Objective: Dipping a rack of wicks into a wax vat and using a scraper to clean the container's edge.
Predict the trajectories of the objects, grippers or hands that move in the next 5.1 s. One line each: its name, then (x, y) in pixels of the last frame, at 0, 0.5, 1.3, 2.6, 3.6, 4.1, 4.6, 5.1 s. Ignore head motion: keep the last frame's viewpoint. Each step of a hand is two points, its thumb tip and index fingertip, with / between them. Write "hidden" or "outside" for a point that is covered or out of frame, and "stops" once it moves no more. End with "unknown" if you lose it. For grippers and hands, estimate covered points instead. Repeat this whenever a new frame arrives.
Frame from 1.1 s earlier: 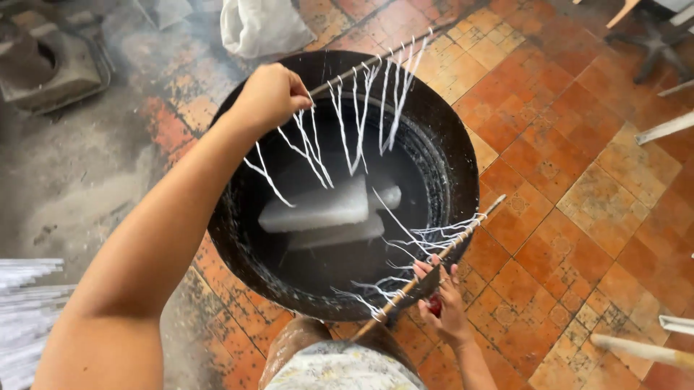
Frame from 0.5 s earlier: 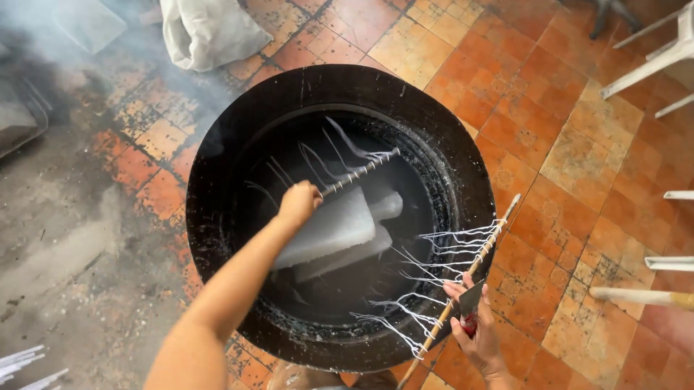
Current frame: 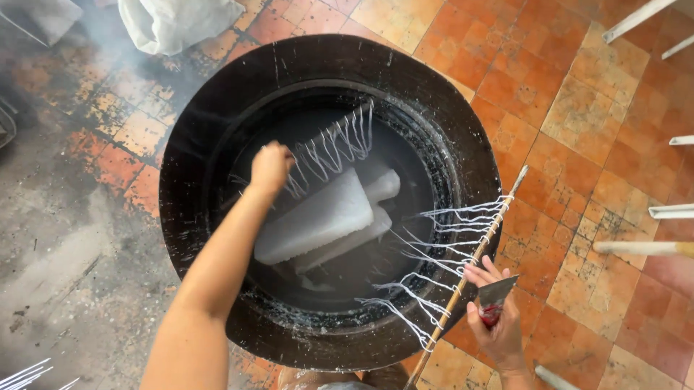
wooden stick rack with hanging wicks: (306, 149) (303, 145) (310, 152) (294, 100) (313, 151) (315, 148) stops
metal scraper with red handle: (493, 300) (455, 290) (418, 289) (462, 347) (397, 336) (384, 329) (381, 325) (377, 325)
left hand: (292, 162)/(290, 160) (290, 155)/(285, 154) (295, 166)/(293, 166) (271, 109)/(279, 105) (294, 160)/(294, 159) (298, 151)/(299, 149) (303, 151)/(302, 150) (298, 151)/(299, 151)
right hand: (469, 302)/(464, 274) (428, 287)/(427, 269) (396, 291)/(417, 320) (434, 349)/(430, 328) (376, 335)/(403, 364) (364, 330)/(390, 354) (362, 327)/(388, 351) (357, 326)/(374, 350)

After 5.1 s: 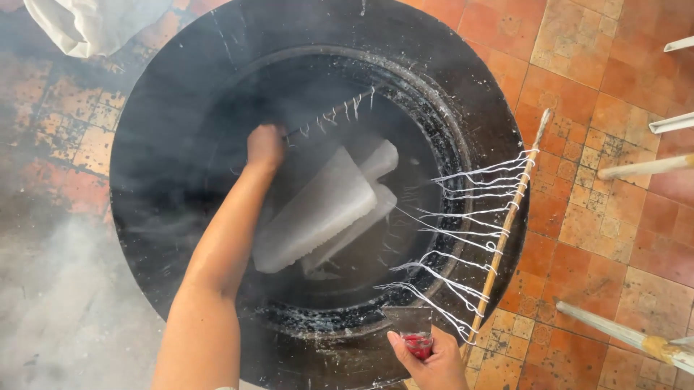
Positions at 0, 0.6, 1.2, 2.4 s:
left hand: (278, 142)/(280, 143) (275, 123)/(279, 123) (283, 141)/(282, 141) (275, 133)/(277, 133)
right hand: (390, 337)/(416, 359) (393, 335)/(432, 358) (395, 337)/(433, 359) (388, 336)/(423, 358)

